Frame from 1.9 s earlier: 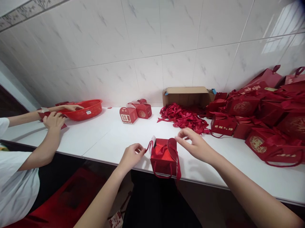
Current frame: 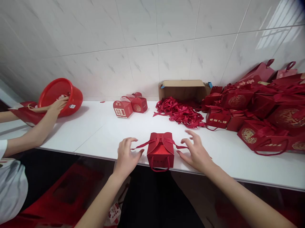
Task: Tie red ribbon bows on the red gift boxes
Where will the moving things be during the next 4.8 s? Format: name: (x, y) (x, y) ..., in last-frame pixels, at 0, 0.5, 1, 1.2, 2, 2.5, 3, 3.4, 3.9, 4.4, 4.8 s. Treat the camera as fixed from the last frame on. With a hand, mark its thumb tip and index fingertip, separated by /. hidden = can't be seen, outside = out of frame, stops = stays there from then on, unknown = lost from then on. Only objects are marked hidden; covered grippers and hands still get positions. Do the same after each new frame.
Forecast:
red satin ribbon: (161, 141) (160, 140) (160, 140) (160, 137) (161, 130) (161, 129) (157, 113) (158, 113) (155, 113) (161, 143) (160, 143)
left hand: (142, 150)/(140, 147) (140, 151)/(138, 138) (130, 144)/(129, 144) (121, 136)/(123, 138) (141, 85)/(140, 89) (139, 78)/(136, 81) (159, 94)/(143, 86) (151, 108)/(148, 101) (144, 109)/(145, 102) (110, 146)/(115, 140) (150, 141)/(147, 140)
right hand: (182, 151)/(181, 148) (183, 144)/(181, 146) (194, 137)/(193, 137) (198, 133)/(200, 134) (184, 88)/(179, 90) (175, 80)/(174, 87) (155, 88)/(158, 102) (160, 101)/(156, 111) (162, 113)/(157, 117) (208, 141)/(211, 147) (177, 140)/(180, 147)

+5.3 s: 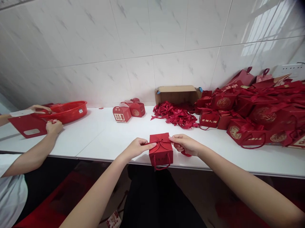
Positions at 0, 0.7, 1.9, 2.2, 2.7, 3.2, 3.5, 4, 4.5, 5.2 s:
red gift box with cord handle: (161, 150) (161, 150) (161, 151) (161, 153) (159, 153) (159, 153) (159, 153) (159, 153) (159, 153) (158, 157)
red satin ribbon: (161, 142) (166, 137) (158, 135) (157, 136) (155, 132) (157, 137) (156, 138) (156, 139) (156, 139) (161, 142)
left hand: (156, 144)/(145, 148) (162, 142)/(156, 133) (152, 133)/(149, 138) (153, 136)/(148, 143) (160, 121)/(161, 123) (157, 137)/(157, 139) (156, 139)/(156, 140) (156, 138)/(156, 140) (156, 137)/(156, 136) (160, 142)/(162, 141)
right hand: (169, 139)/(177, 144) (179, 135)/(177, 135) (162, 134)/(161, 137) (160, 134)/(162, 136) (158, 138)/(156, 140) (156, 133)/(158, 138) (156, 134)/(162, 134) (158, 140)/(155, 140) (157, 139)/(157, 142) (165, 144)/(159, 144)

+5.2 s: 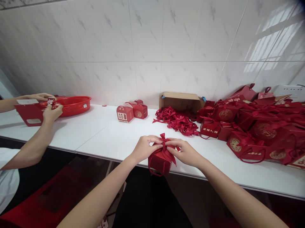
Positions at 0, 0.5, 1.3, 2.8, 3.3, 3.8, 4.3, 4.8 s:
red gift box with cord handle: (160, 160) (162, 157) (162, 158) (162, 157) (162, 157) (162, 157) (162, 158) (188, 142)
red satin ribbon: (163, 146) (165, 146) (163, 148) (165, 147) (167, 146) (165, 146) (164, 147) (190, 132)
left hand: (162, 145)/(164, 144) (161, 141)/(165, 143) (155, 140)/(160, 142) (166, 140)/(162, 142) (166, 144)/(164, 146) (165, 142)/(163, 144) (165, 146)/(161, 146) (159, 140)/(155, 134)
right hand: (168, 148)/(162, 147) (178, 149)/(171, 135) (172, 147)/(160, 148) (172, 144)/(166, 146) (172, 139)/(175, 139) (173, 140)/(173, 136) (175, 142)/(177, 141) (191, 149)/(199, 131)

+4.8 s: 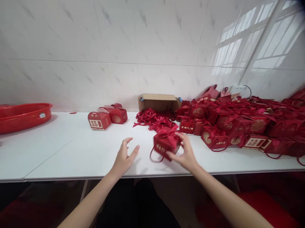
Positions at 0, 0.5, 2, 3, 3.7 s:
red gift box with cord handle: (166, 144) (206, 119) (200, 114) hidden hidden
small red gift box with gold print: (99, 120) (99, 120) (99, 120) (99, 121) (129, 144)
red satin ribbon: hidden hidden (164, 129) (145, 140) (154, 133)
left hand: (137, 148)/(133, 141) (131, 156)/(128, 150) (131, 158)/(129, 152) (103, 125)/(93, 127) (115, 141)/(117, 128)
right hand: (169, 151)/(175, 133) (201, 117)/(208, 111) (164, 131)/(162, 124) (146, 143)/(146, 147) (156, 128)/(156, 127)

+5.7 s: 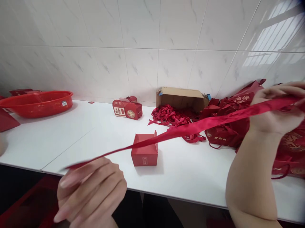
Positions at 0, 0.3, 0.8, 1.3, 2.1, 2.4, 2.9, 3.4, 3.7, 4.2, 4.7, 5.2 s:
small red gift box with gold print: (145, 150) (145, 150) (147, 150) (148, 151) (151, 151) (155, 152) (156, 151) (157, 153) (156, 155) (158, 156) (158, 157) (158, 153)
red satin ribbon: (183, 130) (222, 134) (186, 147) (183, 147) (175, 153) (176, 152) (194, 124) (172, 149) (173, 155) (173, 155) (174, 156) (165, 147)
left hand: (79, 170)/(73, 186) (141, 137)/(128, 128) (146, 139)/(138, 132) (147, 139)/(140, 133) (150, 140)/(144, 132) (153, 140)/(147, 133) (151, 139)/(145, 130) (146, 139)/(139, 131) (145, 144)/(141, 133) (147, 146)/(142, 135) (147, 143)/(143, 136) (130, 146)/(128, 149)
right hand: (291, 102)/(272, 113) (261, 85)/(269, 83) (176, 134)/(174, 135) (175, 135)/(173, 136) (168, 139)/(164, 135) (161, 139)/(158, 138) (234, 92)/(229, 103) (154, 133)/(158, 138) (151, 137)/(154, 142) (152, 137)/(156, 142) (150, 138)/(153, 144) (159, 121)/(156, 121)

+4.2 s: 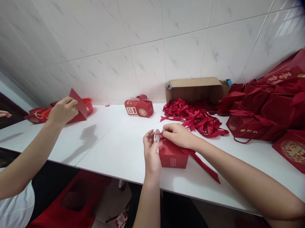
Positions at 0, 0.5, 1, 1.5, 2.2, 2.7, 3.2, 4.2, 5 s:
red satin ribbon: (190, 151) (191, 152) (179, 142) (187, 147) (180, 136) (174, 136) (171, 138) (175, 152) (167, 125)
left hand: (160, 143)/(154, 131) (159, 139)/(155, 132) (144, 143)/(142, 146) (160, 135)/(160, 143) (152, 155)/(154, 164) (149, 135)/(150, 136) (129, 129)/(128, 132) (144, 88)/(144, 87) (173, 94)/(152, 88)
right hand: (164, 133)/(169, 138) (162, 134)/(166, 140) (170, 116)/(167, 116) (186, 138)/(184, 137) (194, 159)/(191, 165) (203, 134)/(202, 137) (208, 129)/(206, 131) (211, 78)/(201, 79) (179, 94)/(177, 94)

